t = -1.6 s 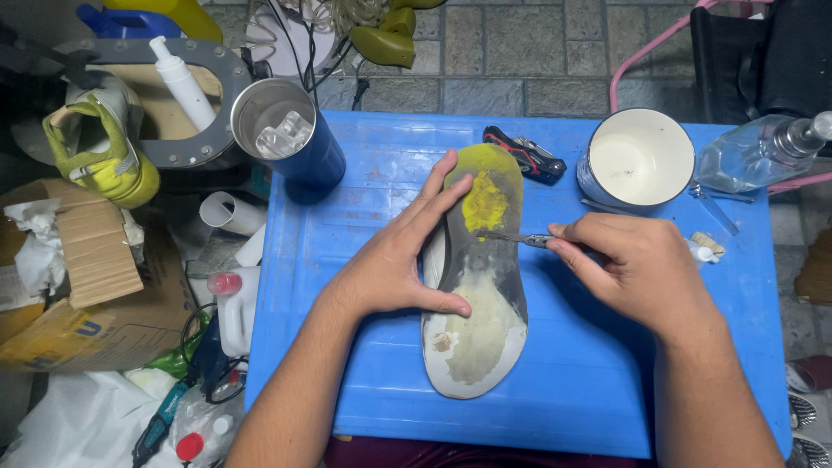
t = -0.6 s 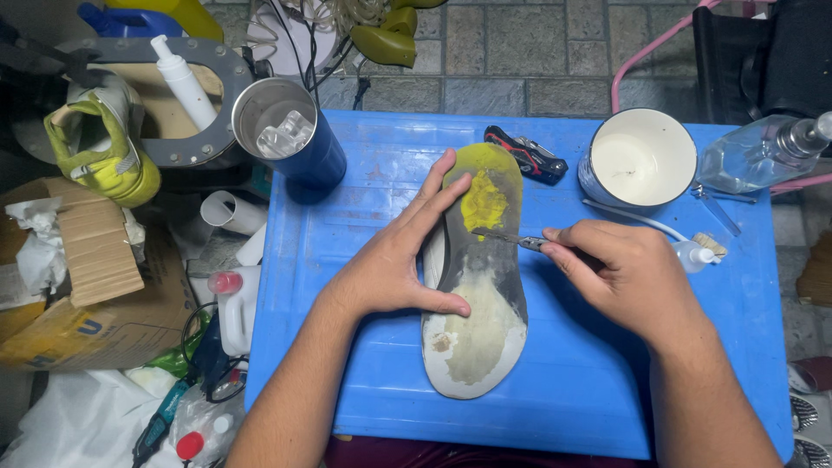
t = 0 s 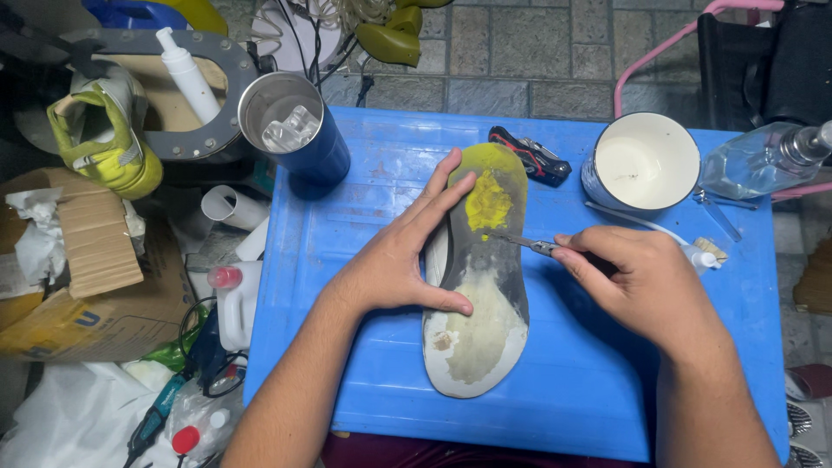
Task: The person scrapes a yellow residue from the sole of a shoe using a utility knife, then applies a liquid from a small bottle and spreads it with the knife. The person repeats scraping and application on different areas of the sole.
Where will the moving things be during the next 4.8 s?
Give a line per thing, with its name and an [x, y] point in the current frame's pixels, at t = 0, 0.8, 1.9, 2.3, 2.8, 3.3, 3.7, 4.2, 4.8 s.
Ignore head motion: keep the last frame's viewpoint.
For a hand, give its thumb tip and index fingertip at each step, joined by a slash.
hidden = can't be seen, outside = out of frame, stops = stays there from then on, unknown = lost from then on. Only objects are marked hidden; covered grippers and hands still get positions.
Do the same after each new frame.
worn grey, white and yellow shoe sole: [480, 270] [480, 268] [477, 270] [476, 270] [474, 268] [486, 269] [467, 253] [464, 250] [480, 245]
slim red and grey utility knife: [567, 254] [559, 252] [564, 257] [556, 252] [578, 258] [609, 325] [604, 306] hidden hidden
left hand: [471, 317]/[472, 174] [474, 316]/[473, 171] [467, 316]/[468, 174] [467, 316]/[468, 173] [465, 311]/[469, 178] [540, 321]/[480, 209] [467, 303]/[473, 186] [427, 274]/[470, 199] [448, 230]/[476, 208]
right hand: [562, 256]/[568, 249] [556, 258]/[560, 247] [559, 261]/[566, 257] [552, 257]/[557, 251] [575, 261]/[582, 252] [602, 322]/[612, 314] [577, 315]/[595, 278] [510, 263]/[559, 164] [519, 285]/[581, 191]

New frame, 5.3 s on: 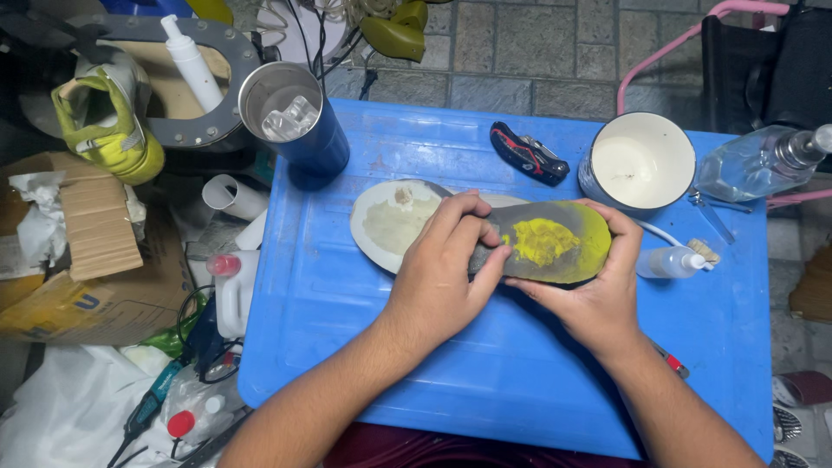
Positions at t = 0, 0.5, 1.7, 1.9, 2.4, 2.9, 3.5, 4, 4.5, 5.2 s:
worn grey, white and yellow shoe sole: [481, 238] [486, 236] [495, 238] [492, 235] [505, 241] stops
small translucent needle-tip bottle: [668, 263] [668, 263] [616, 312] [620, 283] [615, 223] [624, 250] [610, 258] [614, 257] [614, 257] [607, 259]
left hand: [505, 255]/[489, 238] [501, 257]/[491, 251] [531, 268]/[502, 239] [515, 252]/[504, 234] [527, 249]/[553, 223] [546, 248]/[543, 229] [521, 239]/[550, 217] [538, 231]/[535, 209] [530, 234]/[528, 219] [530, 230]/[525, 217]
right hand: [509, 280]/[588, 210] [527, 289]/[616, 196] [603, 332]/[621, 287] [614, 302]/[624, 261] [606, 246]/[619, 200] [596, 267]/[608, 226] [583, 276]/[593, 234] [584, 271]/[606, 235] [584, 270]/[604, 237] [580, 270]/[593, 242]

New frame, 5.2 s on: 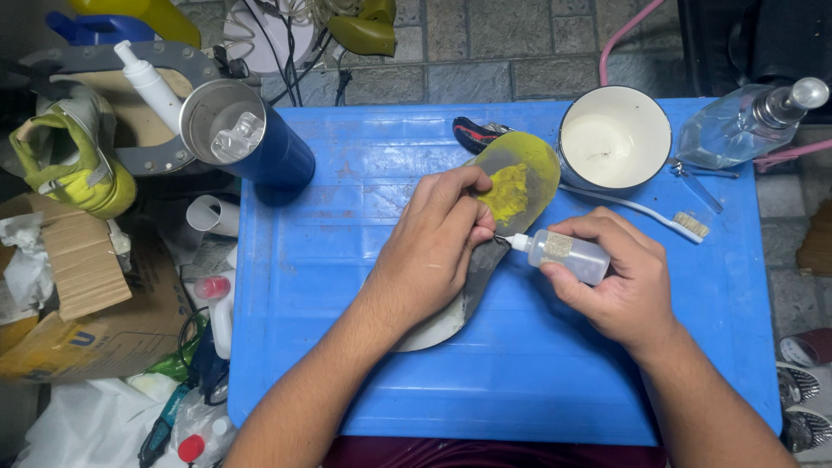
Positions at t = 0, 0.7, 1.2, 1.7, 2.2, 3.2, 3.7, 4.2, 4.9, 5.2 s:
small translucent needle-tip bottle: [566, 255] [570, 256] [574, 259] [586, 246] [571, 259] [573, 262] [573, 262] [573, 262] [582, 248] [589, 237]
left hand: [489, 231]/[482, 219] [496, 243]/[490, 229] [494, 240]/[485, 230] [499, 259]/[503, 236] [497, 252]/[507, 229] [503, 245]/[502, 223] [501, 245]/[500, 224] [501, 243]/[498, 220] [477, 250]/[504, 225] [488, 265]/[511, 240]
right hand: [548, 266]/[559, 236] [551, 266]/[563, 236] [551, 269]/[563, 240] [569, 257]/[577, 225] [565, 282]/[569, 242] [560, 277]/[566, 242] [559, 276]/[565, 244] [557, 277]/[566, 245] [578, 265]/[579, 230] [584, 253]/[595, 214]

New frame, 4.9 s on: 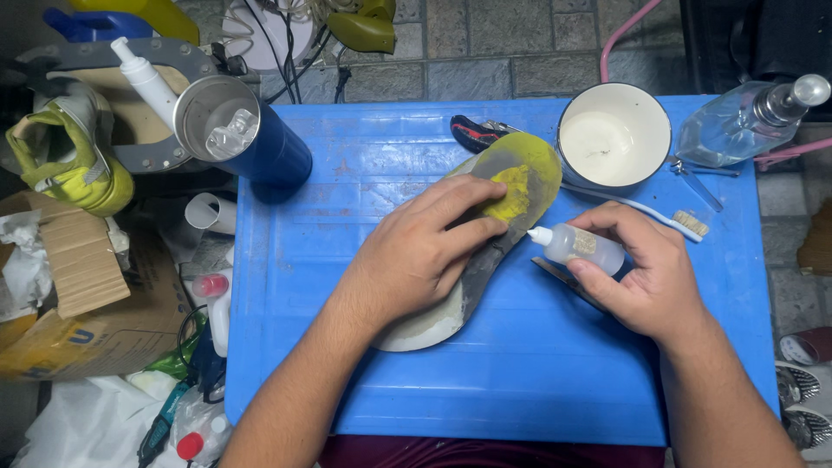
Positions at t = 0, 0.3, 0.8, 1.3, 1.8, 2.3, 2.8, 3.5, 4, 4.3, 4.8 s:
small translucent needle-tip bottle: [581, 247] [588, 236] [575, 240] [579, 243] [582, 236] [572, 251] [571, 257] [567, 263] [573, 242] [597, 229] [607, 221]
left hand: [475, 250]/[502, 224] [486, 265]/[509, 239] [478, 254]/[502, 228] [482, 267]/[519, 243] [485, 265]/[501, 246] [475, 256]/[482, 241] [483, 256]/[480, 244] [477, 265]/[468, 251] [474, 258]/[480, 234] [485, 254]/[492, 231] [492, 255]/[491, 235]
right hand: [577, 265]/[578, 229] [583, 253]/[595, 213] [568, 263]/[577, 216] [570, 261]/[578, 215] [571, 255]/[578, 212] [562, 273]/[572, 222] [559, 278]/[565, 232] [555, 280]/[562, 234] [565, 264]/[574, 219] [593, 249]/[600, 207] [597, 243]/[612, 197]

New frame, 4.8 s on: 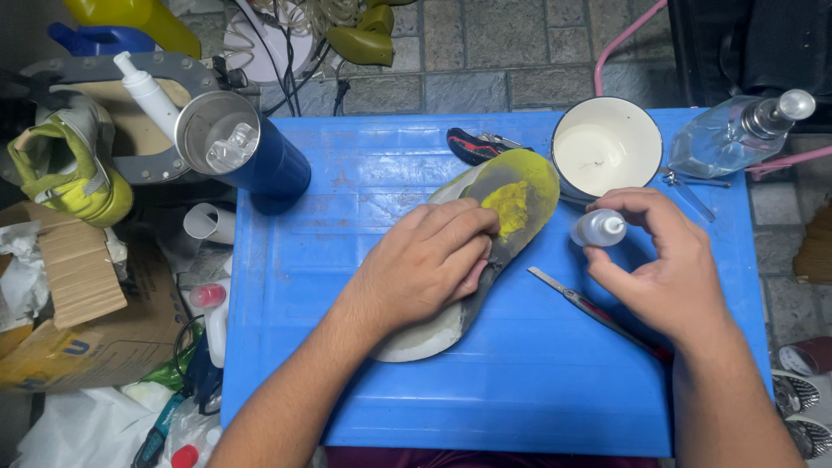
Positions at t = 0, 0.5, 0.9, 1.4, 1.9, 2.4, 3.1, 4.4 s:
worn grey, white and yellow shoe sole: [462, 255] [461, 252] [456, 250] [451, 246] [448, 244] [449, 248] [449, 249] [476, 268]
small translucent needle-tip bottle: [598, 229] [601, 246] [613, 253] stops
left hand: [485, 262]/[484, 243] [494, 279]/[503, 259] [489, 260]/[483, 245] [483, 255]/[481, 231] [470, 253]/[471, 234] [480, 263]/[479, 253] [482, 258]/[489, 251] [452, 318]/[439, 304]
right hand: [588, 251]/[603, 205] [601, 269]/[608, 225] [605, 275]/[615, 229] [616, 290]/[631, 218] [519, 295]/[525, 266] [462, 300]/[532, 193] [462, 300]/[534, 193] [491, 291]/[490, 209]

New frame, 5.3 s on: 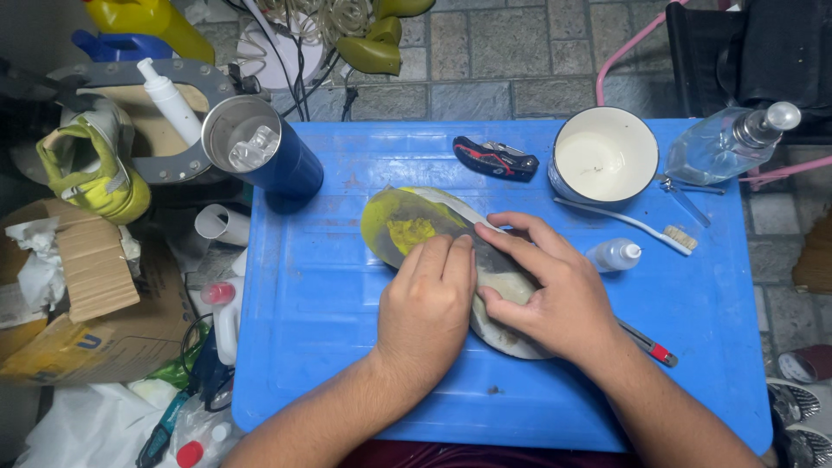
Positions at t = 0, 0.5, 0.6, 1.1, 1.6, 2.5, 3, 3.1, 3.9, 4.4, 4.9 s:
worn grey, white and yellow shoe sole: [465, 272] [471, 272] [471, 273] [473, 274] [475, 273] [472, 271] [470, 270] [470, 270] [468, 268] [469, 268] [470, 252]
left hand: [467, 268]/[466, 240] [480, 256]/[464, 243] [481, 255]/[465, 243] [481, 254]/[466, 238] [482, 253]/[469, 237] [480, 251]/[480, 235] [471, 247]/[472, 242] [470, 244]/[468, 238] [454, 239]/[462, 221] [473, 254]/[483, 227] [476, 275]/[483, 214]
right hand: [486, 296]/[480, 229] [490, 292]/[489, 231] [492, 289]/[490, 230] [493, 277]/[492, 231] [491, 253]/[486, 234] [493, 242]/[489, 234] [500, 233]/[501, 225] [499, 235]/[499, 226] [496, 242]/[483, 229] [537, 227]/[533, 236] [517, 292]/[534, 274]

